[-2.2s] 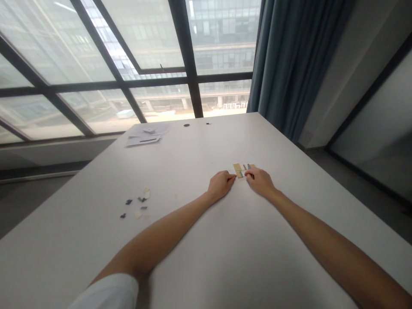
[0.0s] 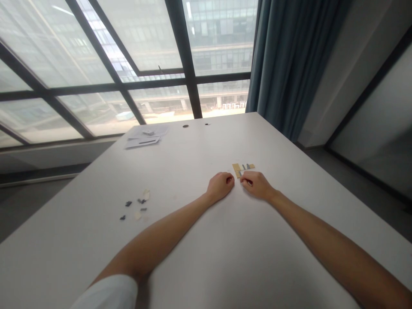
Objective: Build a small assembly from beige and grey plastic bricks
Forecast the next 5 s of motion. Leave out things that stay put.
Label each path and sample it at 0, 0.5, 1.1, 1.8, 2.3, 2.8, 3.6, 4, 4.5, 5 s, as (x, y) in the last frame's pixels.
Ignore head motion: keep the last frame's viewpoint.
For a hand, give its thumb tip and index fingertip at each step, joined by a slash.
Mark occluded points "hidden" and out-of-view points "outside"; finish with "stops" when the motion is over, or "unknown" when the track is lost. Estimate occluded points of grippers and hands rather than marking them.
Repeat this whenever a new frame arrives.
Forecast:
cream plastic plate brick: (138, 215) (138, 215) (138, 215) (136, 221) (160, 215) (228, 187) (236, 184) stops
left hand: (232, 180)/(233, 183) (228, 175)/(231, 177) (201, 182)/(204, 184) (137, 223)/(136, 219) (159, 219)/(157, 213) (227, 193)/(227, 185) (232, 190)/(232, 183) stops
right hand: (245, 181)/(242, 185) (244, 182)/(242, 187) (243, 186)/(240, 189) (243, 187)/(239, 189) (242, 186)/(239, 189) (236, 192)/(233, 185) (237, 189)/(235, 182) stops

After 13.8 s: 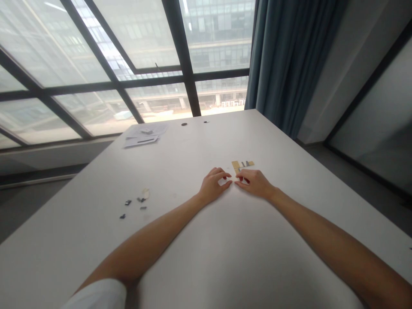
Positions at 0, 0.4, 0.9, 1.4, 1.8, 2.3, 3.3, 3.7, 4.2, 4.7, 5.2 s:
cream plastic plate brick: (234, 179) (234, 179) (234, 180) (233, 181) (233, 181) (234, 182) (234, 183) (234, 183) (234, 183) (243, 172) (240, 182)
right hand: (236, 182)/(237, 181) (237, 182)/(238, 181) (236, 184)/(239, 183) (236, 184)/(237, 182) (236, 185)/(236, 182) (235, 187)/(233, 181) (237, 188)/(235, 183) (237, 188)/(235, 183) (237, 188)/(235, 183) (243, 178)/(242, 171) (242, 187)/(242, 181)

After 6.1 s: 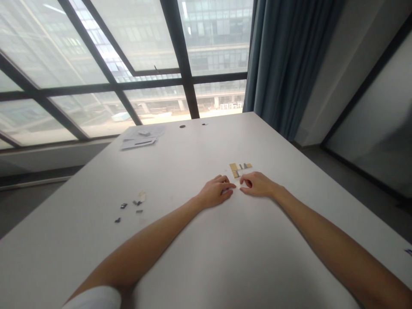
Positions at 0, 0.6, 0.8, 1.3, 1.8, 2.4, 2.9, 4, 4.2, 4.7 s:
right hand: (242, 188)/(242, 186) (242, 188)/(242, 185) (242, 187)/(242, 185) (241, 186)/(242, 184) (241, 185)/(241, 184) (241, 185)/(242, 184) (244, 177)/(246, 182) (250, 167)/(249, 171) stops

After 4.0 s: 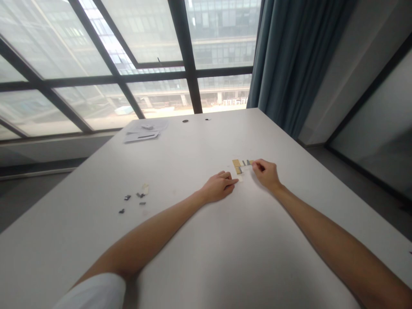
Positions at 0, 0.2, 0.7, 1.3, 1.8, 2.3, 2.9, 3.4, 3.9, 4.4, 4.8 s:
beige plastic plate brick: (145, 190) (145, 190) (145, 190) (145, 190) (145, 190) (145, 190) (143, 191) (150, 192) (169, 189) (229, 183) (234, 183)
left hand: (234, 186)/(240, 183) (234, 187)/(240, 183) (233, 185)/(238, 183) (232, 186)/(231, 189) (231, 185)/(231, 188) (217, 173)/(222, 172) (139, 187)/(140, 188) (148, 194)/(143, 196) (168, 192)/(165, 191) (226, 189)/(226, 184) (230, 186)/(231, 182)
right hand: (254, 164)/(252, 167) (254, 164)/(252, 167) (253, 165)/(252, 168) (241, 179)/(244, 184) (242, 178)/(246, 184) (243, 179)/(245, 182) (242, 180)/(245, 184) (243, 179)/(245, 183) (242, 179)/(246, 183) (237, 186)/(235, 182) (236, 186)/(236, 185)

